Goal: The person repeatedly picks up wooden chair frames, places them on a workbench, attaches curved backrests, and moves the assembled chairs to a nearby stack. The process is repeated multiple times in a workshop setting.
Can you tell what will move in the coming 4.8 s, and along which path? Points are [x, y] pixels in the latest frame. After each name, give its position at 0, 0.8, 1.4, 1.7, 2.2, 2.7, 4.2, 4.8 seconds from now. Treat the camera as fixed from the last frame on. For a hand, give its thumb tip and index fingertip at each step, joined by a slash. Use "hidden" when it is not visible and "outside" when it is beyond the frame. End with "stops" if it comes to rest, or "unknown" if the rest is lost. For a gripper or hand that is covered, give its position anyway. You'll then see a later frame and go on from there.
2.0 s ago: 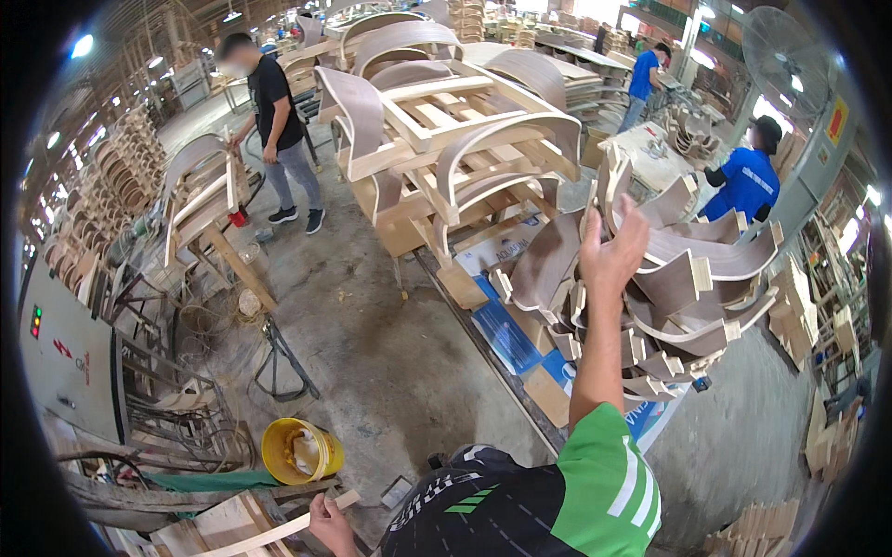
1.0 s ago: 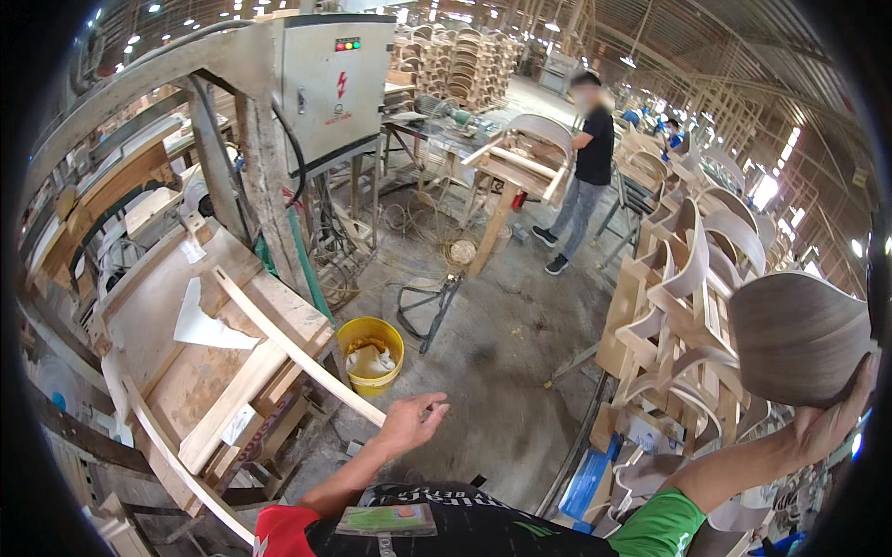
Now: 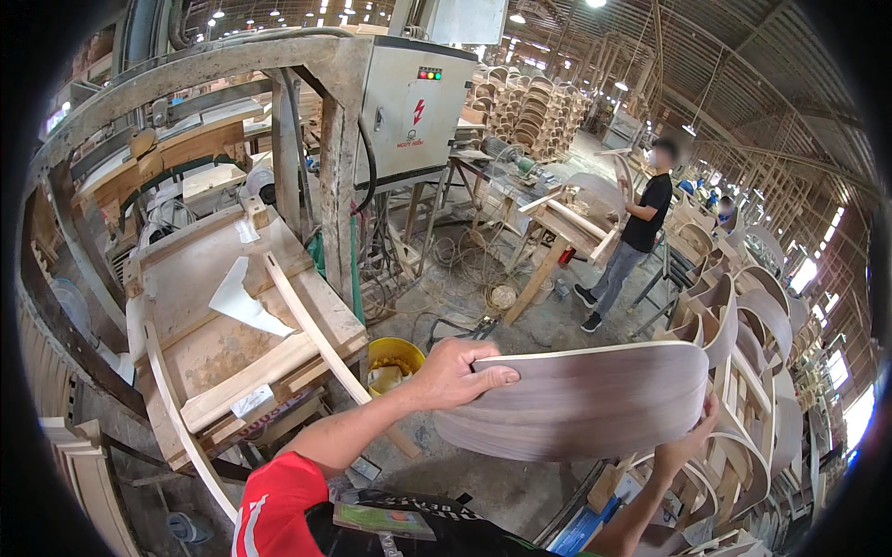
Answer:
curved dark wood backrest: [578, 402] [537, 330] [355, 307] [248, 269] [189, 255] [193, 270] [231, 245] [218, 246]
left hand: [517, 381]/[500, 377] [423, 396]/[391, 341] [272, 376]/[248, 345] [180, 337]/[165, 311] [137, 313]/[126, 302] [139, 315]/[125, 308] [135, 323]/[126, 312] [135, 322]/[128, 313]
right hand: [690, 404]/[709, 392] [652, 396]/[663, 373] [484, 311]/[486, 291] [367, 264]/[365, 249] [270, 232]/[275, 221] [265, 240]/[269, 228] [268, 242]/[274, 230] [278, 246]/[275, 233]

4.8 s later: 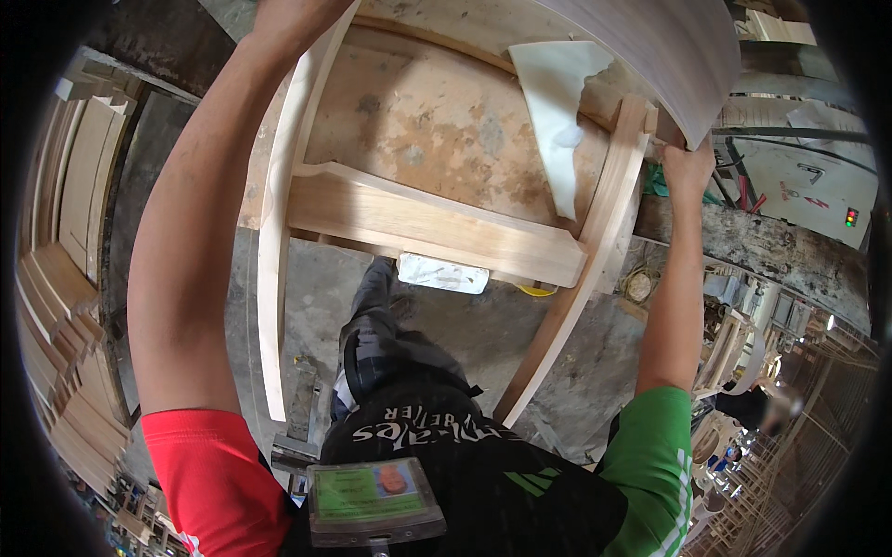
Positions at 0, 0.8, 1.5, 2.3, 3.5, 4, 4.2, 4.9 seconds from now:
curved dark wood backrest: [655, 42] outside outside outside outside outside outside outside
light wooden chair frame: [435, 227] [435, 227] [443, 209] [537, 87] [536, 17] stops
left hand: outside outside [264, 339]/[281, 342] [289, 215]/[301, 229] [299, 113]/[307, 139] stops
right hand: [676, 128]/[688, 112] [718, 34]/[754, 32] [510, 372]/[507, 369] [593, 278]/[576, 273] [595, 234]/[599, 231] stops

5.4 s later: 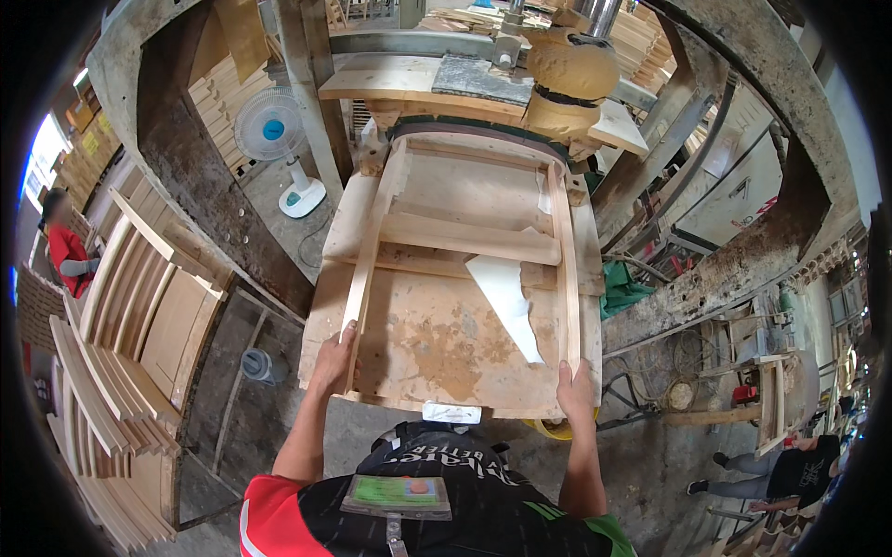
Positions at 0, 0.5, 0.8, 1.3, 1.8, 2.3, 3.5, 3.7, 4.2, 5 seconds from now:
curved dark wood backrest: [477, 131] [473, 132] [478, 130] [483, 132] [493, 137] [501, 140] [488, 137] [489, 136] [493, 135] [502, 137]
right hand: [566, 365]/[574, 362] [568, 362]/[576, 359] [562, 364]/[571, 361] [557, 365]/[567, 361] [561, 363]/[552, 364] [558, 362]/[546, 363] [569, 367]/[555, 366] [569, 368]/[553, 366] stops

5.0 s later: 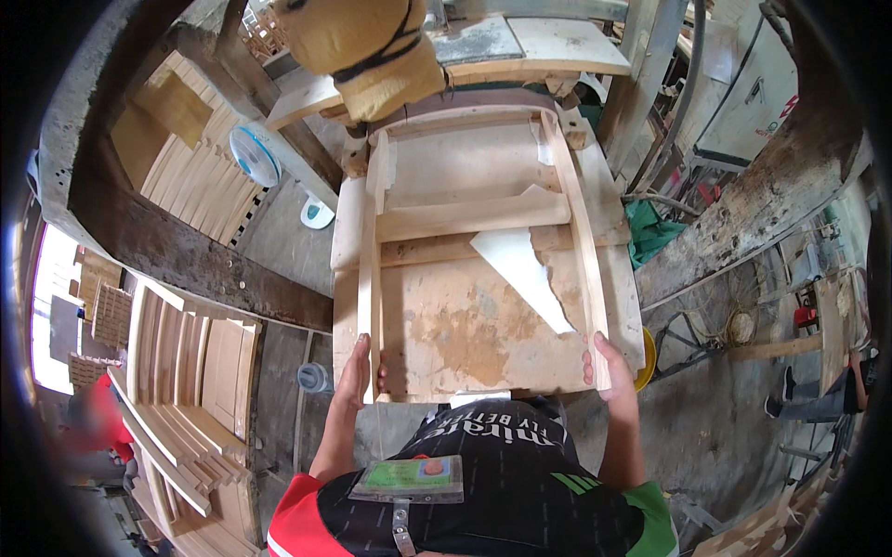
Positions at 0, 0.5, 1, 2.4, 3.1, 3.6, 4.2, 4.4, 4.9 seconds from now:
curved dark wood backrest: [467, 100] [488, 97] [482, 100] [467, 104] [463, 189] stops
light wooden chair frame: [472, 216] [472, 212] [471, 216] [474, 258] [466, 346] [478, 345] stops
large torn white cloth: [519, 269] [519, 269] [519, 269] [519, 269] [519, 269] [509, 253] [503, 259] [496, 261] [507, 250]
left hand: [362, 335]/[385, 355] [360, 333]/[382, 358] [363, 336]/[385, 357] [336, 395]/[365, 417] [369, 427]/[369, 447] [538, 317]/[551, 298] [516, 294]/[514, 293] [513, 306]/[515, 300] [505, 311]/[500, 310]
right hand: [600, 333]/[587, 339] [596, 334]/[590, 342] [599, 332]/[590, 343] [612, 401]/[597, 405] [548, 481]/[564, 469] [570, 339]/[580, 324] [553, 313]/[561, 294] [538, 313]/[540, 307] [523, 283]/[526, 282]

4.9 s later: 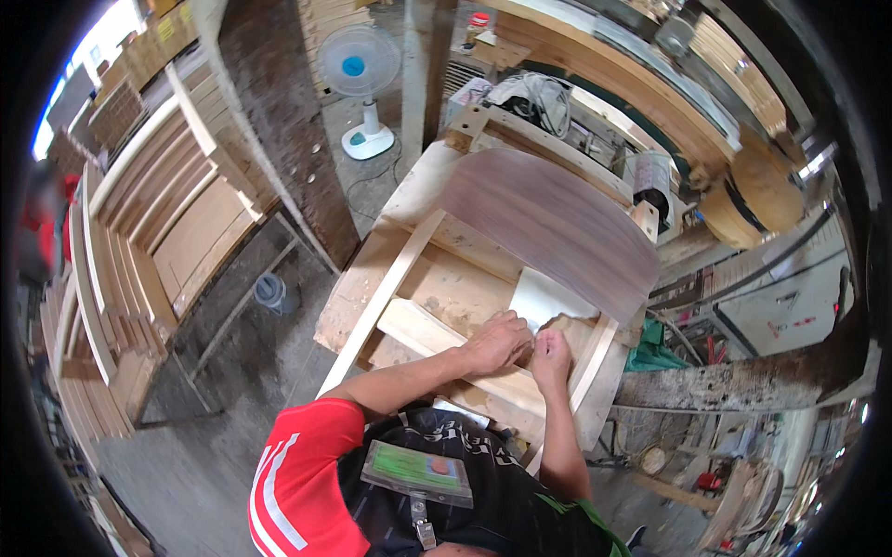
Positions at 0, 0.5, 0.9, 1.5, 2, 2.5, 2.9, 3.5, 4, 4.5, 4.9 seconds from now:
large torn white cloth: [545, 298] [464, 253] stops
small white cloth scrap: hidden [491, 235] [489, 237] [485, 241] [482, 244] [508, 310] [531, 333] hidden hidden hidden [604, 350]
left hand: [524, 350]/[521, 347] [417, 261]/[402, 242] [417, 262]/[405, 257] [418, 263]/[404, 255] [412, 261]/[399, 249] [499, 322]/[498, 306] [528, 330]/[531, 326] [596, 305]/[594, 306] [588, 289]/[584, 280] [592, 270]/[594, 257] [604, 347]/[604, 342]
right hand: [541, 333]/[543, 333] [489, 224]/[490, 225] [458, 209]/[459, 211] [485, 189]/[487, 187] [487, 237]/[490, 234] [516, 320]/[517, 313] [536, 351]/[542, 342] [544, 414]/[565, 414] stops

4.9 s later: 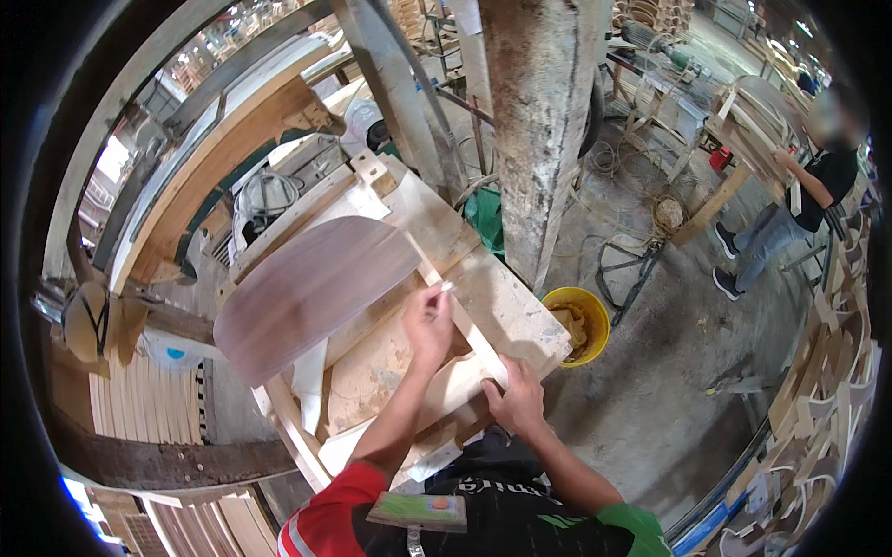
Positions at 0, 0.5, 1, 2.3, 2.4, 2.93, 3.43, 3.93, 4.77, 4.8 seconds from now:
curved dark wood backrest: [315, 292] [315, 292] [300, 277] [640, 258] [718, 207] hidden hidden hidden hidden hidden
light wooden chair frame: [425, 404] [425, 404] [399, 402] [601, 437] [640, 420] hidden hidden hidden hidden hidden
left hand: [441, 287]/[437, 285] [451, 286]/[449, 279] [295, 437]/[304, 443] [467, 457]/[448, 435] [515, 418]/[491, 391] [847, 306]/[830, 296] unknown
right hand: [486, 385]/[500, 357] [505, 401]/[521, 375] [519, 429]/[533, 403] [670, 479]/[677, 468] [694, 479]/[700, 469] unknown

